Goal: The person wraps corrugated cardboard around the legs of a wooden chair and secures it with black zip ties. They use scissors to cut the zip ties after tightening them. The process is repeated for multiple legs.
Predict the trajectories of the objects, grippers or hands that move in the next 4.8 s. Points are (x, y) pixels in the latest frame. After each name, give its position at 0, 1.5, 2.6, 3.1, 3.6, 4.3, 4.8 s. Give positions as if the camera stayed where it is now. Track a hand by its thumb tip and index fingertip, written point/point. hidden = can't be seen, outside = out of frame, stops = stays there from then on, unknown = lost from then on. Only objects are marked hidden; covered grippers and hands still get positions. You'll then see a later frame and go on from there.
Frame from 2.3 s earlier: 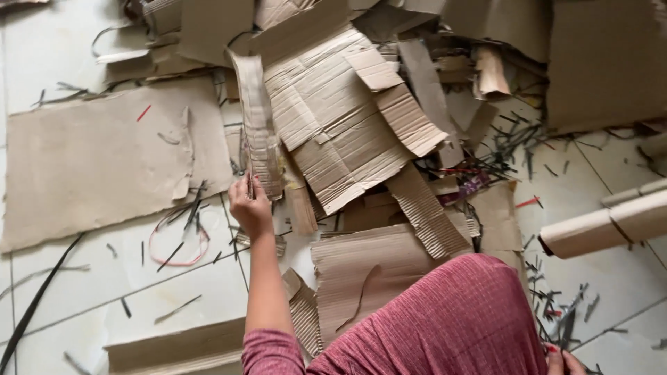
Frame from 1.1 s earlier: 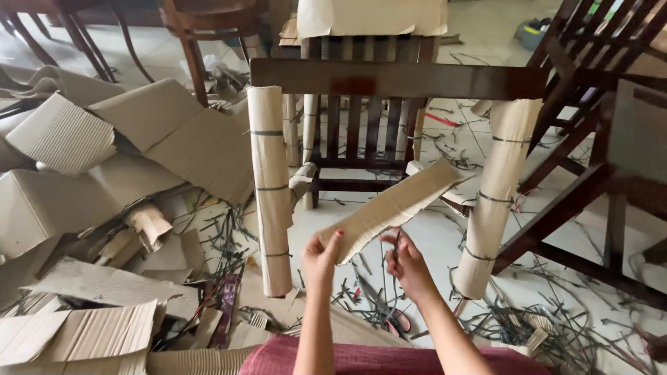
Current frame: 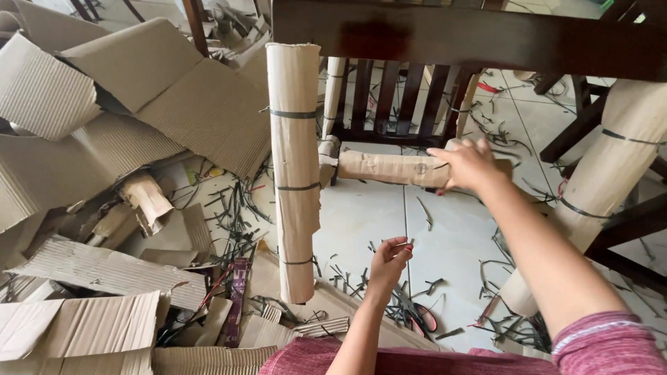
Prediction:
black tie strip: (401, 245) (404, 250) (468, 324) outside (540, 250) (464, 163) (459, 175)
left hand: (409, 252)/(405, 239) (412, 258)/(407, 241) (453, 320)/(452, 311) outside (512, 219)/(523, 212) (416, 227)/(422, 212) (419, 226)/(425, 213)
right hand: (440, 197)/(431, 154) (431, 180)/(430, 155) (469, 336)/(466, 311) outside (565, 283)/(565, 270) (462, 163)/(462, 157) (463, 167)/(454, 164)

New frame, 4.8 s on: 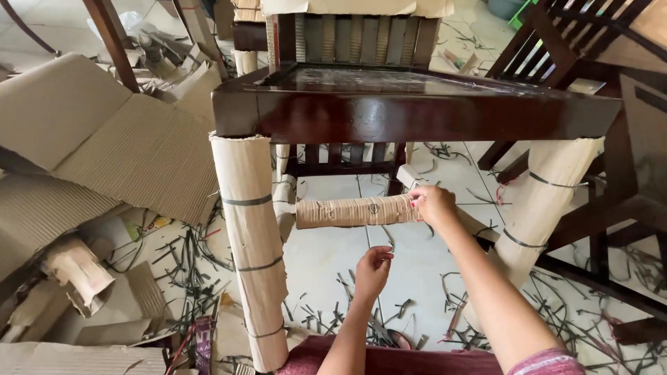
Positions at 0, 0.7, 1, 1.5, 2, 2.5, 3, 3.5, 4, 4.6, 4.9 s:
black tie strip: (415, 205) (412, 205) (409, 200) (412, 202) (424, 225) (409, 214) (412, 215) (414, 203) (407, 210) (404, 214) (409, 206)
left hand: (386, 263)/(391, 249) (387, 266)/(393, 254) (388, 267)/(393, 254) (388, 268)/(393, 256) (395, 271)/(393, 257) (395, 220)/(395, 223) (417, 228)/(412, 232) (404, 207)/(415, 206) (387, 268)/(381, 259) (404, 238)/(406, 239) (413, 216)/(414, 222)
right hand: (418, 198)/(409, 195) (411, 200)/(410, 195) (413, 201)/(409, 190) (415, 201)/(406, 192) (415, 223)/(405, 202) (411, 219)/(405, 206) (407, 213)/(407, 188) (415, 207)/(412, 194) (413, 213)/(405, 197) stops

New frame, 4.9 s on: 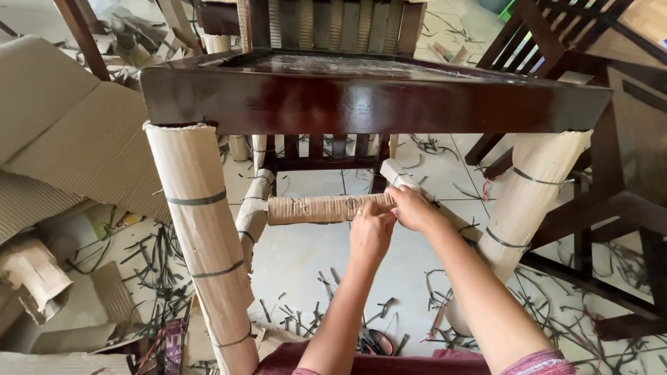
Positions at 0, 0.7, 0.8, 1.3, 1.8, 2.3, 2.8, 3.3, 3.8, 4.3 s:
left hand: (393, 216)/(393, 222) (393, 215)/(396, 207) (392, 216)/(396, 206) (389, 205)/(395, 203) (385, 202)/(367, 175) (389, 204)/(364, 173) (389, 205)/(365, 174) (391, 203)/(363, 174) (388, 206)/(388, 195) (391, 203)/(391, 201)
right hand: (392, 211)/(387, 195) (400, 214)/(397, 194) (398, 214)/(397, 198) (402, 208)/(403, 205) (396, 201)/(393, 203) (397, 194)/(394, 192) (396, 199)/(394, 196) (399, 200)/(393, 195) (401, 204)/(395, 206) (403, 194)/(397, 195)

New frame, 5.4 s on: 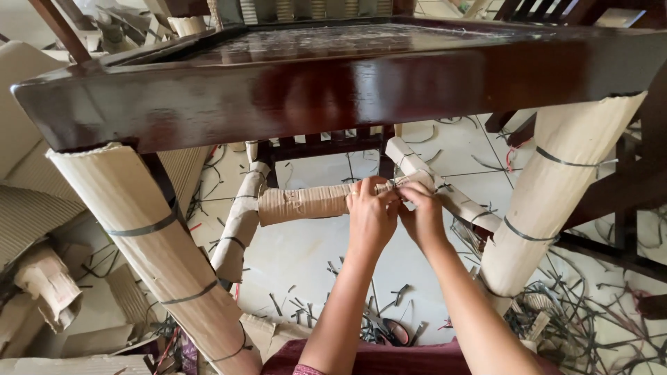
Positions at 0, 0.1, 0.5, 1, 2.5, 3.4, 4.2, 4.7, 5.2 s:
black and red scissors: (388, 329) (388, 329) (388, 329) (388, 329) (388, 329) (388, 329) (388, 329) (380, 320) (411, 294)
left hand: (396, 202)/(394, 202) (399, 201)/(397, 200) (395, 180)/(395, 180) (390, 180)/(386, 180) (390, 187)/(390, 183) (391, 187)/(392, 188) (369, 260)/(350, 242) (374, 265)/(365, 250) (374, 222)/(367, 205)
right hand: (396, 201)/(390, 194) (398, 197)/(392, 195) (394, 193)/(393, 189) (395, 196)/(398, 195) (399, 176)/(400, 176) (398, 180)/(402, 180) (376, 295)/(379, 299) (384, 338)/(396, 329) (403, 319)/(410, 300)

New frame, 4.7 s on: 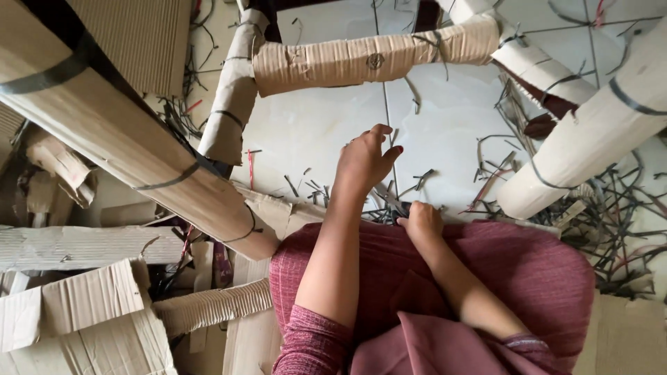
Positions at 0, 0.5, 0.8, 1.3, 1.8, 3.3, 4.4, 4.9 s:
corrugated cardboard strip: (375, 59) (375, 59) (366, 56) (362, 59) (364, 58) (359, 67) (379, 64) (379, 64)
black and red scissors: (398, 207) (448, 192) (483, 170) (459, 112) (449, 156) (435, 114) (412, 216) (407, 212)
black tie strip: (438, 48) (438, 48) (438, 48) (427, 43) (432, 43) (420, 48) (437, 54) (437, 54)
left hand: (397, 152)/(388, 134) (403, 96)/(395, 71) (423, 42)/(429, 29) (409, 50)/(413, 20) (405, 55)/(418, 21) (404, 43)/(408, 47) (383, 187)/(388, 180) (366, 159)/(371, 152)
right hand: (400, 223)/(414, 215) (423, 208)/(433, 189) (475, 189)/(427, 186) (462, 131)/(419, 153) (451, 169)/(425, 191) (455, 121)/(419, 150) (431, 207)/(430, 205) (450, 188)/(440, 179)

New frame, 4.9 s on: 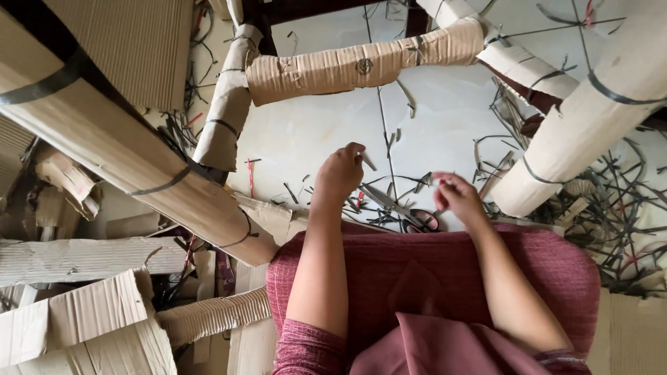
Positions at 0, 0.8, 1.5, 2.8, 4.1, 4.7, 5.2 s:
black tie strip: hidden hidden (381, 191) (355, 82) (346, 87) (347, 74) (345, 71)
left hand: (358, 159)/(363, 152) (364, 156)/(365, 146) (361, 151)/(364, 146) (353, 113)/(364, 112) (346, 105)/(357, 99) (346, 108)/(335, 101) (348, 94)/(348, 96)
right hand: (443, 185)/(433, 177) (378, 203)/(380, 202) (382, 200)/(381, 199) (358, 54)/(357, 53) (364, 75)/(336, 72) (345, 87)/(348, 92) (349, 74)/(345, 76)

